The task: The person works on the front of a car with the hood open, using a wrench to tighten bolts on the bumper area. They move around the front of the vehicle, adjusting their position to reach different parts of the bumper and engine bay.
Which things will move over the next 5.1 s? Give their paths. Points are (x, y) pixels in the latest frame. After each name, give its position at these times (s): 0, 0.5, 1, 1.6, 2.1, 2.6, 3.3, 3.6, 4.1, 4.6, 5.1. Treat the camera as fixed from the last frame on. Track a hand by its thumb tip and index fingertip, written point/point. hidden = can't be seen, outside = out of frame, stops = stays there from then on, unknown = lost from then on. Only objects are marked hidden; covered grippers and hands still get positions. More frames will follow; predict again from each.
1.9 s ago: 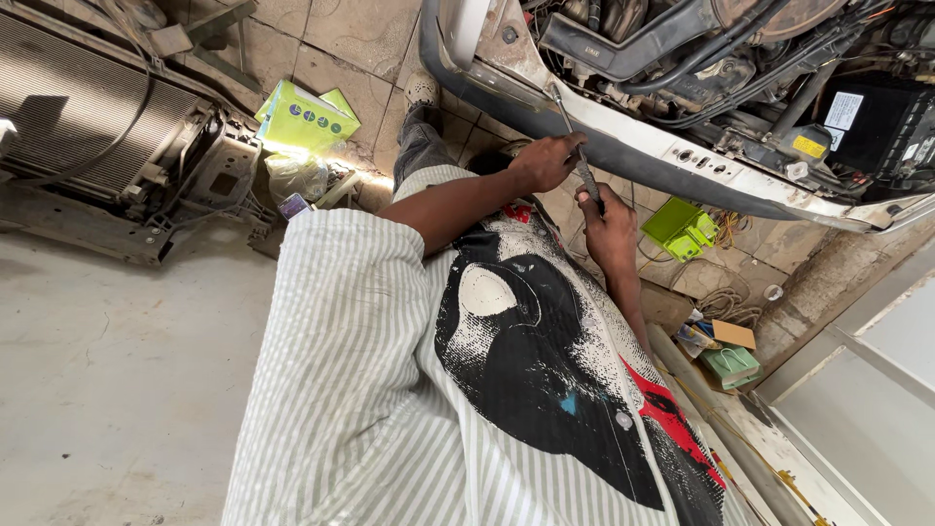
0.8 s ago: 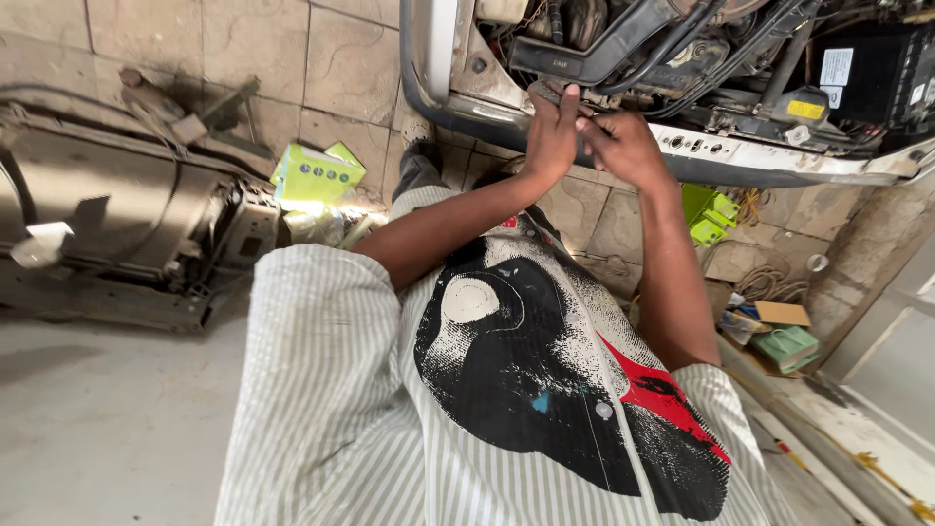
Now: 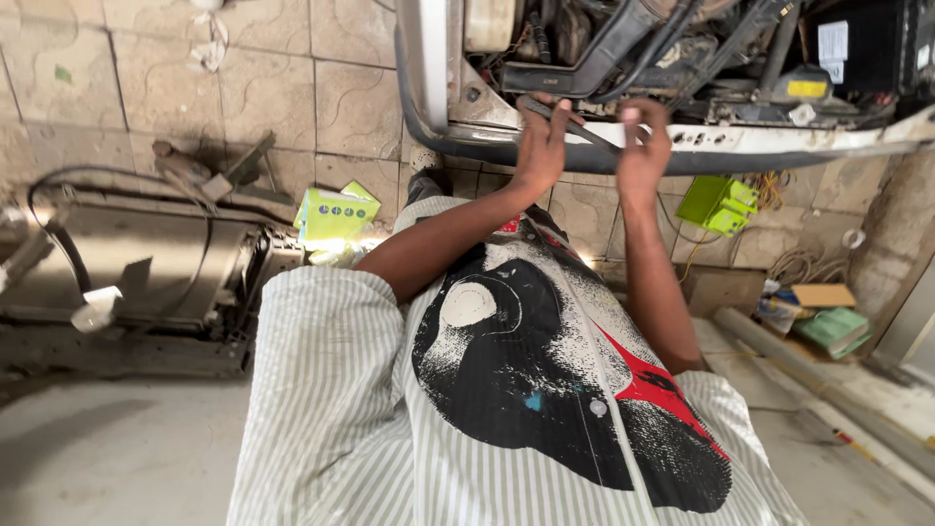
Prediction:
grey metal T-handle socket wrench: (573, 127) (550, 151) (547, 183) (721, 238) (869, 249) outside outside outside outside outside outside
left hand: (567, 95)/(551, 95) (525, 121)/(525, 121) (535, 162)/(527, 149) (733, 209)/(719, 211) (890, 262)/(873, 266) outside outside outside outside outside outside
right hand: (619, 106)/(629, 101) (575, 325)/(588, 321) (646, 316)/(653, 316) (705, 344)/(702, 338) (809, 322)/(802, 315) (905, 292)/(914, 283) outside outside outside outside outside

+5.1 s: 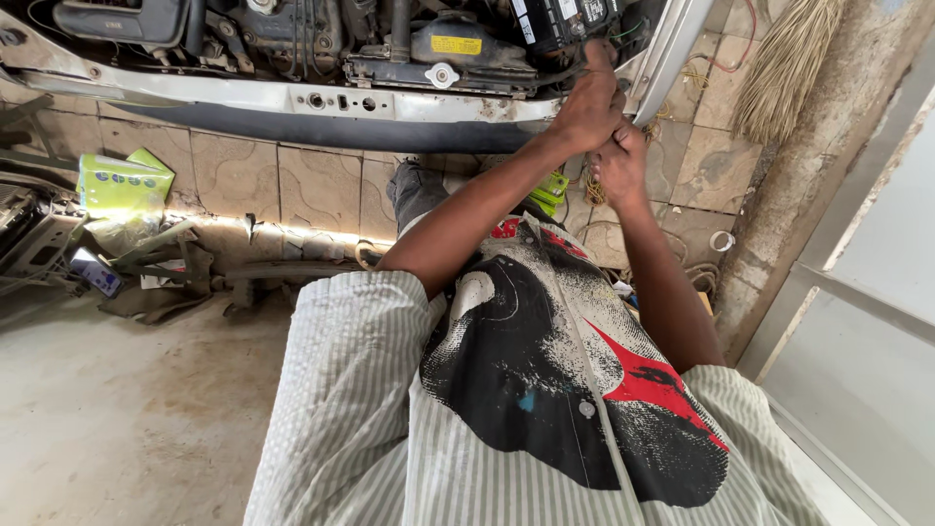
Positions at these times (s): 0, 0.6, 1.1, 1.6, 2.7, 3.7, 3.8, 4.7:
grey metal T-handle socket wrench: (614, 108) (616, 146) (631, 164) (556, 161) (365, 162) (303, 88) (302, 94) (270, 98)
left hand: (623, 83)/(618, 41) (638, 143)/(617, 108) (648, 210)/(650, 158) (545, 122)/(558, 115) (355, 171)/(367, 153) (260, 130)/(274, 120) (268, 124)/(284, 116) (266, 128)/(275, 125)
right hand: (591, 116)/(587, 124) (615, 177)/(617, 164) (623, 202)/(623, 202) (563, 212)/(566, 202) (369, 179)/(363, 176) (288, 92)/(282, 89) (282, 94)/(278, 92) (264, 122)/(273, 95)

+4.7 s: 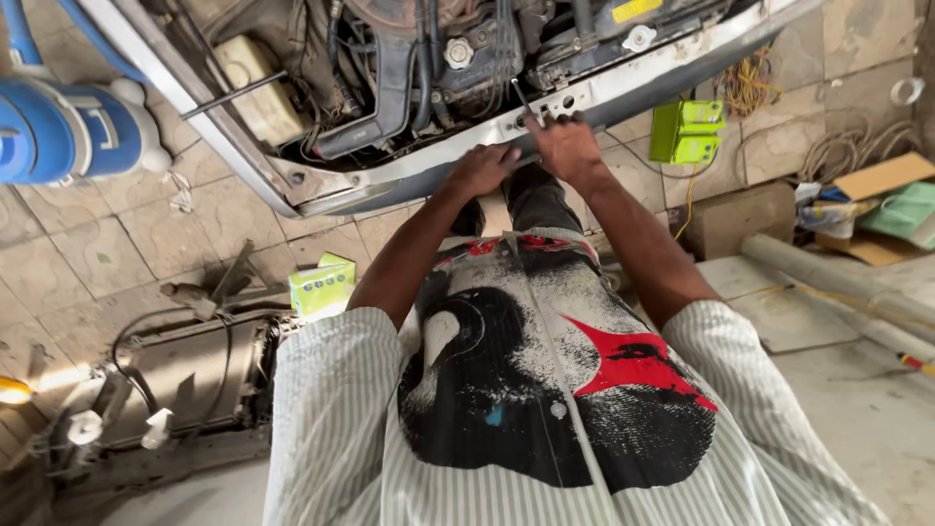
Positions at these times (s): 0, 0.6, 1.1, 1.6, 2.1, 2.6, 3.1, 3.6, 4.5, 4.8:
grey metal T-handle socket wrench: (532, 117) (521, 100) (520, 115) (514, 122) (499, 112) (515, 108) (513, 109) (502, 109) (489, 119) (493, 110)
left hand: (522, 149)/(518, 147) (531, 151)/(513, 129) (523, 135)/(508, 126) (512, 133)/(503, 102) (536, 146)/(498, 99) (517, 131)/(506, 122) (512, 123)/(490, 88) (517, 131)/(471, 86) (499, 138)/(473, 80) (493, 124)/(483, 94)
right hand: (534, 139)/(531, 113) (521, 136)/(514, 95) (522, 109)/(536, 88) (524, 134)/(506, 108) (503, 131)/(493, 94) (514, 108)/(530, 68) (518, 129)/(499, 96) (504, 115)/(496, 78) (491, 127)/(473, 87) (492, 103)/(496, 71)

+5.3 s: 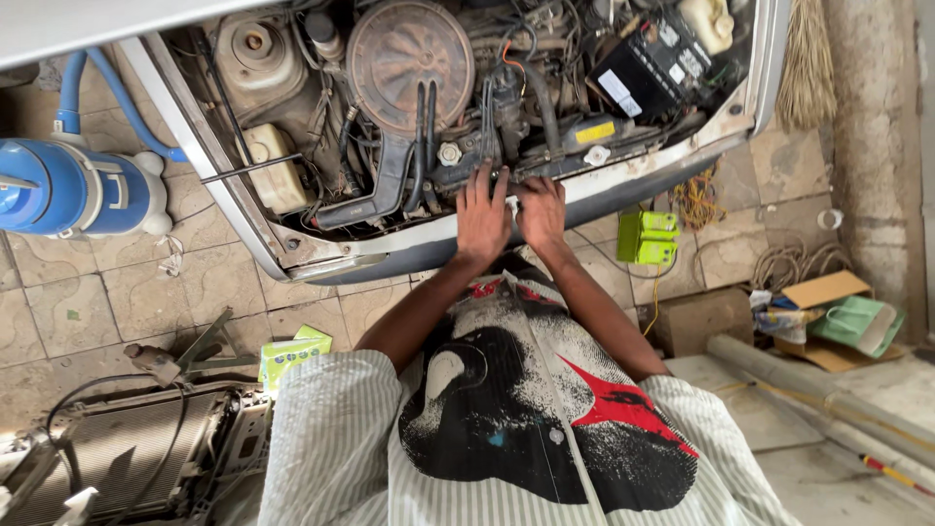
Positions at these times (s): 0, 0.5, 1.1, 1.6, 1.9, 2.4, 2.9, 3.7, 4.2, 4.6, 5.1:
grey metal T-handle socket wrench: (511, 187) (514, 197) (525, 198) (522, 207) (518, 208) (518, 219) (533, 198) (544, 205) (555, 212) stops
left hand: (508, 209)/(501, 172) (503, 215)/(492, 170) (515, 197)/(517, 168) (533, 209)/(521, 207) (532, 212)/(524, 209) (532, 216)/(534, 207) (538, 205)/(535, 164) (574, 198)/(563, 194) (566, 218)/(552, 221) (572, 202)/(552, 176) (572, 214)/(563, 210)
right hand: (515, 198)/(497, 170) (510, 180)/(551, 157) (524, 204)/(543, 206) (518, 181)/(509, 218) (510, 206)/(524, 182) (522, 199)/(570, 170) (525, 205)/(534, 176) (544, 209)/(555, 180) (569, 204)/(597, 186) (559, 196)/(589, 183) (562, 216)/(570, 201)

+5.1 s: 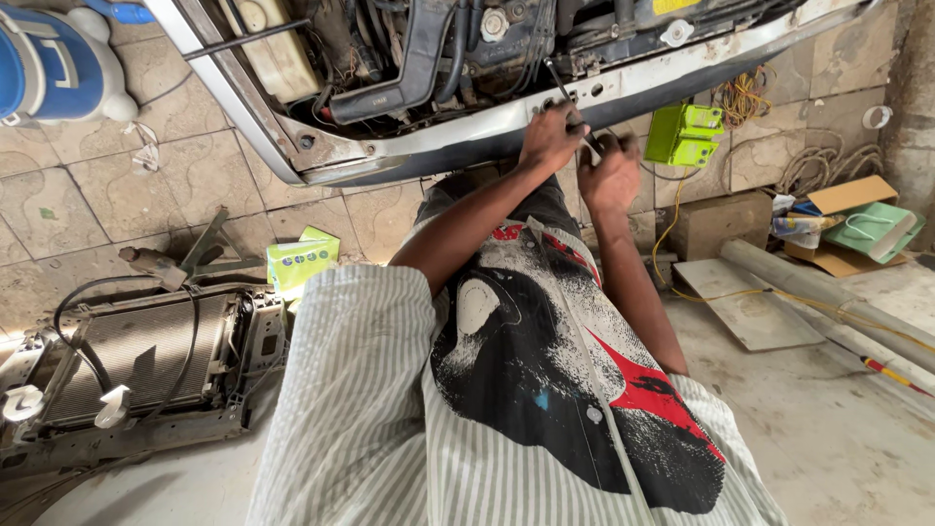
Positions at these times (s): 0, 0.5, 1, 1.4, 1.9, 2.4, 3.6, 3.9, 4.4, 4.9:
grey metal T-handle socket wrench: (579, 123) (583, 123) (591, 114) (596, 129) (576, 93) (535, 122) (472, 155) stops
left hand: (600, 117)/(590, 111) (593, 131)/(568, 122) (610, 106)/(599, 58) (603, 143)/(601, 150) (602, 111)/(584, 103) (561, 128)/(549, 113) (433, 125)/(470, 145) (427, 125)/(474, 143) (430, 131)/(469, 141) (454, 165)/(462, 163)
right hand: (590, 121)/(602, 103) (605, 105)/(645, 95) (607, 97)/(624, 69) (616, 87)/(618, 100) (629, 78)/(656, 75) (527, 121)/(536, 117) (476, 174)/(477, 150) (473, 168)/(472, 147) (478, 170)/(456, 144) (476, 133)/(465, 148)

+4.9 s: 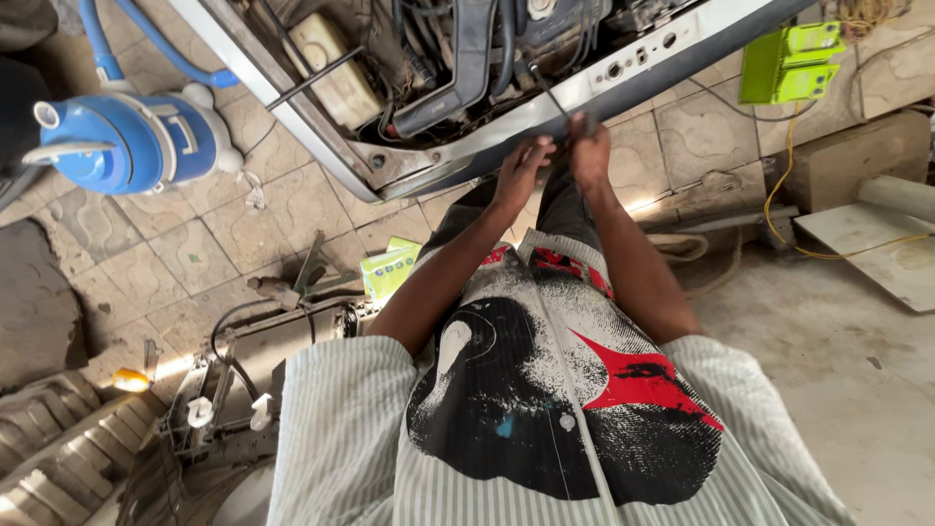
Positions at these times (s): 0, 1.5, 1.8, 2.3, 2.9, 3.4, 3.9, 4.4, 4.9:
grey metal T-handle socket wrench: (564, 117) (441, 155) (475, 146) (554, 150) (451, 32) outside (282, 38) stops
black T-handle socket wrench: (311, 72) (311, 72) (306, 61) (302, 52) (280, 249) (388, 322) (410, 316) (362, 275) (406, 132)
left hand: (547, 131)/(555, 129) (439, 73)/(447, 67) (381, 40)/(351, 24) (374, 30)/(359, 57) (382, 213)/(384, 216) (445, 303)/(452, 304) (460, 301)/(468, 300) (458, 238)/(447, 231) (509, 138)/(459, 90)
right hand: (571, 86)/(560, 107) (463, 201)/(463, 187) (492, 198)/(501, 181) (559, 196)/(570, 191) (493, 85)/(500, 66) (318, 21)/outside (345, 60)/(306, 21) (484, 185)/(472, 178) (497, 92)/(492, 90)

